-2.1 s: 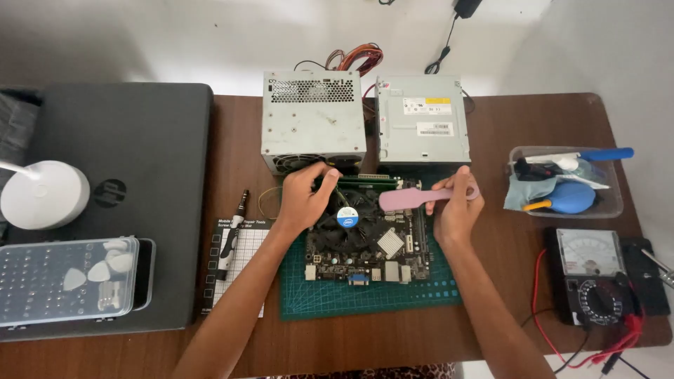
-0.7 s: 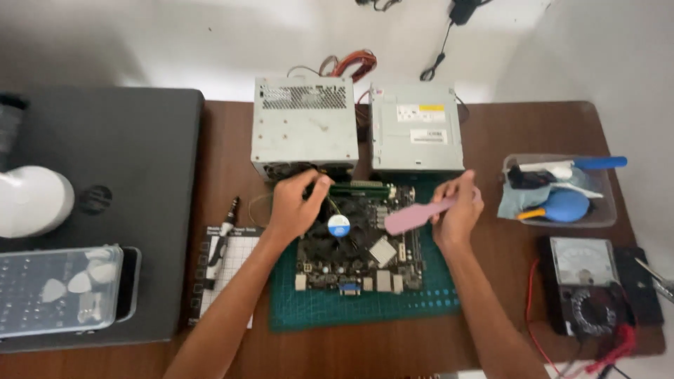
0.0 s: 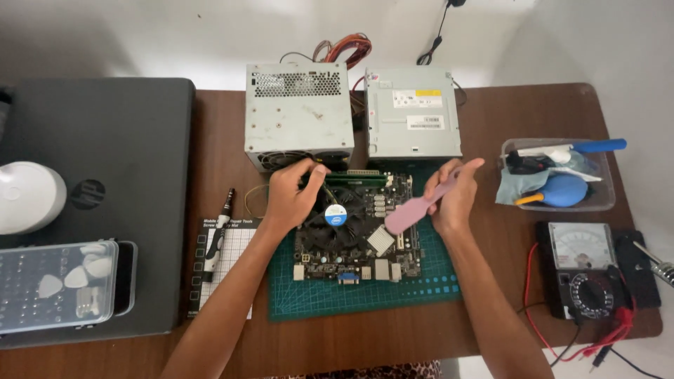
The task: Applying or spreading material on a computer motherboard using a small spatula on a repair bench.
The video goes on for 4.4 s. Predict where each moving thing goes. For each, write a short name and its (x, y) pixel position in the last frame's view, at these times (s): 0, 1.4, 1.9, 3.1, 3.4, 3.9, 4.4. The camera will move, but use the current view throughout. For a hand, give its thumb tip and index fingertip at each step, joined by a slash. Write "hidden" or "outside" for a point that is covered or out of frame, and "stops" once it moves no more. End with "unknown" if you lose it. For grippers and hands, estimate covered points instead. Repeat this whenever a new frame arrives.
pink plastic brush: (423, 203) (410, 208) (411, 201) (411, 201) (410, 196) (407, 186) (410, 187)
right hand: (483, 160)/(441, 180) (436, 159)/(421, 186) (436, 158)/(424, 182) (439, 158)/(424, 183) (438, 158)/(425, 181) (430, 167)/(424, 180) (435, 161)/(421, 181)

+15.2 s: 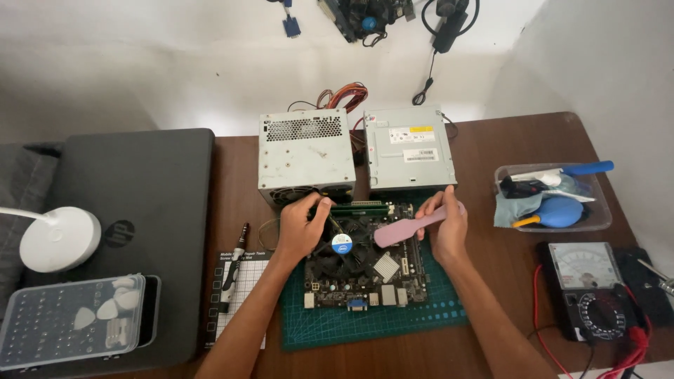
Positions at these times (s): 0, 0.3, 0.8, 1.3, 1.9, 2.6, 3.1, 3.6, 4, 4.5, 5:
right hand: (452, 184)/(429, 213) (455, 185)/(430, 215) (454, 184)/(427, 211) (456, 184)/(428, 211) (455, 184)/(428, 211) (454, 182)/(429, 210) (450, 184)/(430, 210) (445, 185)/(430, 211) (437, 186)/(427, 210) (445, 182)/(427, 209) (457, 182)/(434, 209)

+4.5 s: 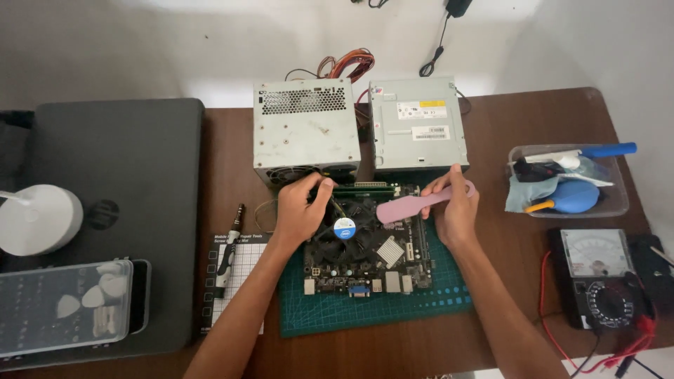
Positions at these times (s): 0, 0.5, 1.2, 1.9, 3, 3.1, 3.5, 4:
right hand: (456, 164)/(435, 193) (469, 164)/(442, 192) (472, 162)/(442, 193) (471, 164)/(443, 194) (469, 165)/(443, 191) (469, 164)/(443, 192) (468, 164)/(441, 192) (462, 163)/(438, 192)

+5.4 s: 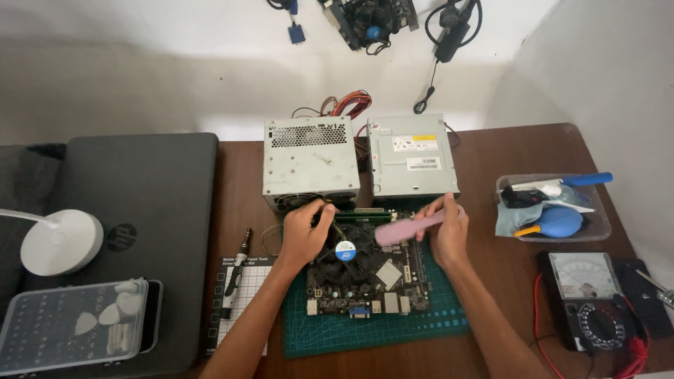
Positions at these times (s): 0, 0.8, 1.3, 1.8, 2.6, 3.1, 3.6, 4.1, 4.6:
pink plastic brush: (418, 224) (418, 229) (418, 226) (419, 224) (420, 229) (419, 232) (415, 234) (415, 235) (423, 243)
right hand: (448, 191)/(428, 216) (443, 193)/(425, 218) (445, 190)/(425, 216) (449, 191)/(428, 216) (447, 190)/(429, 219) (439, 193)/(423, 221) (434, 194)/(420, 223) (429, 196)/(420, 224) (437, 192)/(426, 228)

